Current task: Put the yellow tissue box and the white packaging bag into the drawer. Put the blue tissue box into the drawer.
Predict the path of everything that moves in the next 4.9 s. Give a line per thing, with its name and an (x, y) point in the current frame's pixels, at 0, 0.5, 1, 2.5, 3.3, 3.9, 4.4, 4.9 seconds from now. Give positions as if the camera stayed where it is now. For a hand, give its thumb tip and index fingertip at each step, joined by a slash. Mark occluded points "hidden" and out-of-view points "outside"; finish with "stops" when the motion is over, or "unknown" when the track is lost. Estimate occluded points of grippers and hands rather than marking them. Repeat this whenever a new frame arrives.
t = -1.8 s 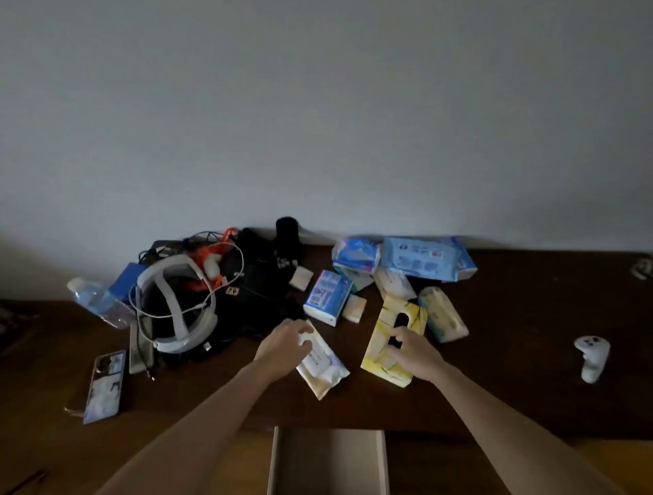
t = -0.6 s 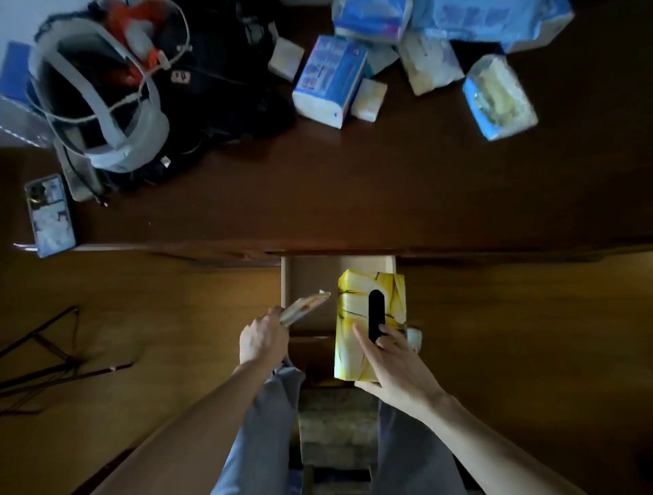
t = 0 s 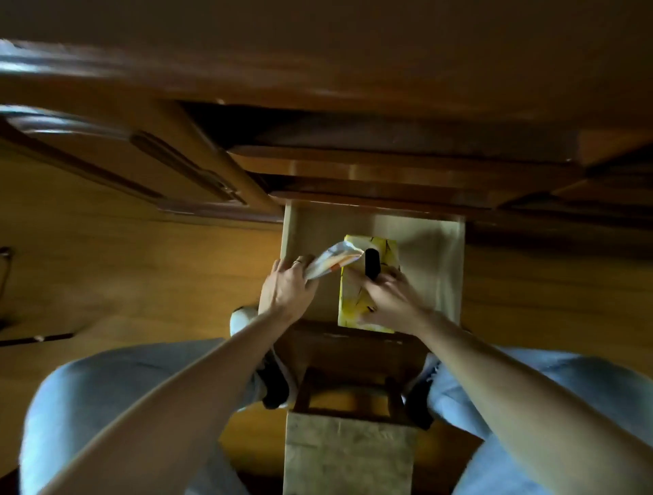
yellow tissue box: (368, 283) (338, 285) (335, 288) (312, 296) (313, 295) (314, 357) stops
white wipes packet with orange marks: (329, 261) (299, 263) (272, 263) (421, 304) (417, 303) stops
left hand: (314, 275)/(311, 259) (301, 289)/(283, 270) (286, 277)/(256, 260) (339, 295)/(335, 272) (320, 300)/(332, 273) outside outside outside
right hand: (355, 319)/(351, 267) (331, 309)/(329, 282) (339, 275)/(369, 240) (428, 294)/(451, 268) (422, 293)/(425, 279) outside outside outside

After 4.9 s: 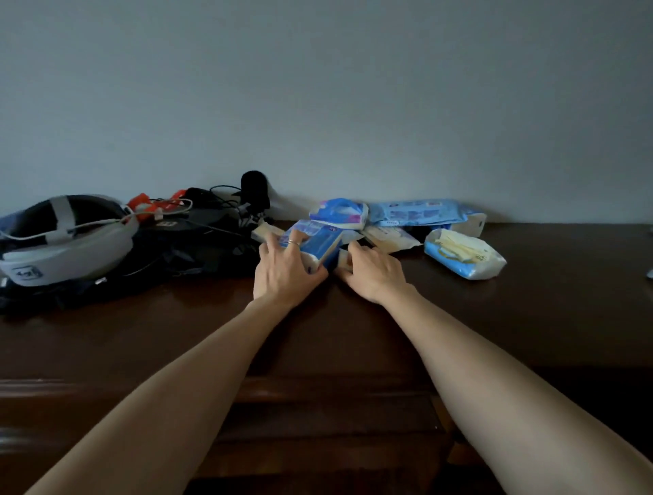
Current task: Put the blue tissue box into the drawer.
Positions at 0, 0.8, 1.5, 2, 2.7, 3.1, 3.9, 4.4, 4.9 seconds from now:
blue tissue pack: (312, 244) outside outside outside outside outside stops
small cream pocket tissue pack: (345, 259) outside outside outside outside outside outside outside outside
left hand: (323, 269)/(302, 237) outside outside outside outside outside outside outside outside
right hand: (336, 267)/(351, 255) outside outside outside outside outside outside outside outside

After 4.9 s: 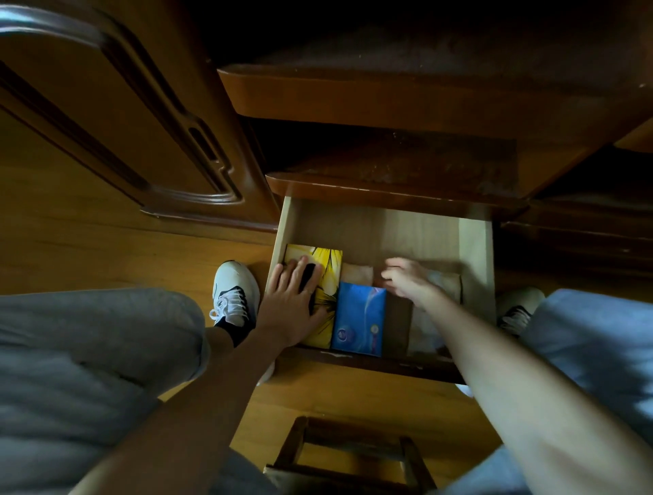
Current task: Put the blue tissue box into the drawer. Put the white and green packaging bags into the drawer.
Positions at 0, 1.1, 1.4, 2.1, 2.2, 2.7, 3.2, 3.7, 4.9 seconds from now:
small cream pocket tissue pack: hidden outside hidden hidden hidden hidden (384, 238) (339, 283) (357, 272)
white wipes packet with orange marks: hidden outside outside outside outside hidden (460, 266) (434, 311) (439, 312)
left hand: (323, 307)/(316, 266) outside outside outside outside unknown
right hand: (387, 275)/(387, 263) outside outside outside outside unknown

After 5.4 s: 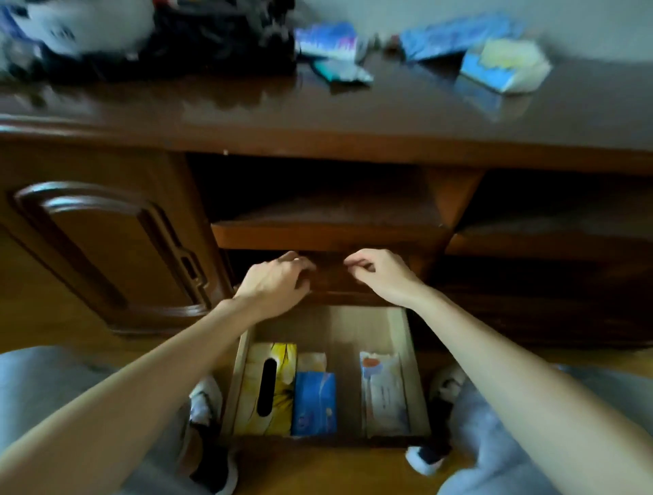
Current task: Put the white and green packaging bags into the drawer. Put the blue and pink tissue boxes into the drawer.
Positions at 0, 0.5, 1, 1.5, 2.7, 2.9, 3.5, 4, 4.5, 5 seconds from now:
white and green wipes packet: (342, 70) (350, 66) (406, 104) (395, 315) (379, 396) stops
crumpled blue and pink tissue pack: (326, 42) (326, 42) (326, 42) (326, 42) (326, 42) (326, 42) (347, 64) (343, 200) (316, 363) (336, 361)
open light blue pack of yellowish tissues: (505, 65) (505, 65) (505, 65) (505, 65) (505, 65) (505, 65) (473, 77) (415, 150) (373, 363) (365, 366)
left hand: (308, 277)/(314, 263) (342, 83)/(347, 60) (403, 134)/(404, 123) (341, 244)/(354, 216) (370, 75)/(367, 79) (370, 63)/(368, 57) (370, 83)/(355, 74) (357, 249)/(346, 218) (321, 361)/(320, 361) (337, 356)/(337, 352)
right hand: (351, 267)/(343, 263) (422, 117)/(419, 110) (423, 86)/(429, 95) (395, 307)/(401, 286) (469, 94)/(454, 95) (466, 89)/(479, 60) (463, 89)/(472, 89) (410, 172)/(416, 164) (384, 348)/(379, 357) (350, 368)/(363, 360)

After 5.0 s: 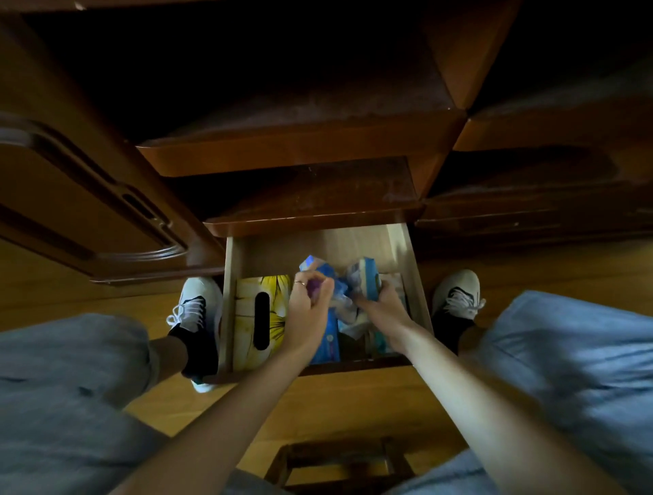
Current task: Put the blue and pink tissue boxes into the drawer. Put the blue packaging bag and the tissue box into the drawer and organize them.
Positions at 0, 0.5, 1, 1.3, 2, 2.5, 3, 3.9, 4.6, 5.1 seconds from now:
crumpled blue and pink tissue pack: (329, 290) (310, 290) (327, 289) (337, 278) (358, 294) (346, 321) (346, 323) (349, 322) hidden hidden
open light blue pack of yellowish tissues: (363, 290) (345, 283) (345, 277) (372, 269) (383, 277) (358, 306) (362, 307) (366, 318) hidden hidden
left hand: (330, 284)/(329, 280) (313, 286)/(308, 288) (312, 271)/(324, 262) (316, 270)/(303, 257) (313, 291)/(296, 274) (315, 324)/(317, 305) (330, 316)/(326, 286) (345, 294)/(337, 267) outside outside
right hand: (347, 294)/(362, 283) (336, 300)/(344, 285) (316, 303)/(330, 276) (346, 289)/(369, 258) (367, 288)/(388, 264) (342, 332)/(366, 289) (352, 304)/(370, 285) (363, 295)/(363, 275) outside outside

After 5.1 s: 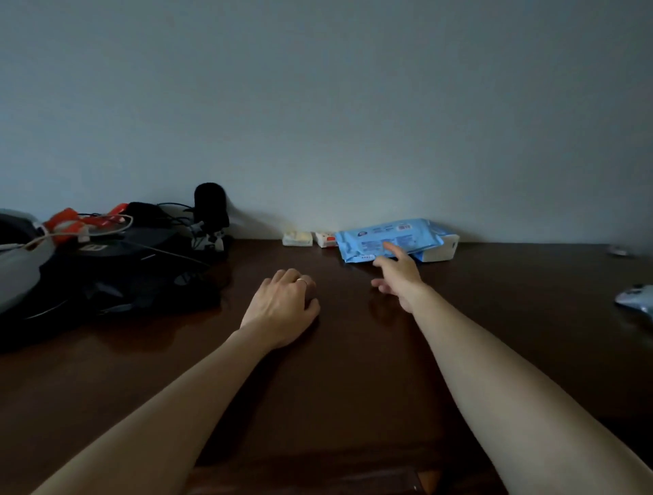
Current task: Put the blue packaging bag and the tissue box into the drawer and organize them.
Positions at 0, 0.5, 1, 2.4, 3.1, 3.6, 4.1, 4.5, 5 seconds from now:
large light blue wipes bag: (388, 240) (355, 262) (372, 269) (380, 272) (377, 268) (379, 278) (371, 384) outside outside
full blue and pink tissue pack: (438, 245) (438, 245) (426, 235) (432, 236) (411, 240) (418, 251) (433, 321) outside outside
left hand: (317, 297)/(314, 285) (337, 283)/(337, 244) (337, 282)/(347, 259) (368, 297)/(358, 273) (378, 294)/(350, 272) (370, 301)/(364, 270) (361, 429)/(344, 361) outside outside
right hand: (376, 259)/(383, 242) (372, 229)/(370, 244) (407, 251)/(424, 235) (459, 257)/(456, 249) (404, 241)/(434, 227) (410, 266)/(446, 248) (422, 352)/(483, 319) outside outside

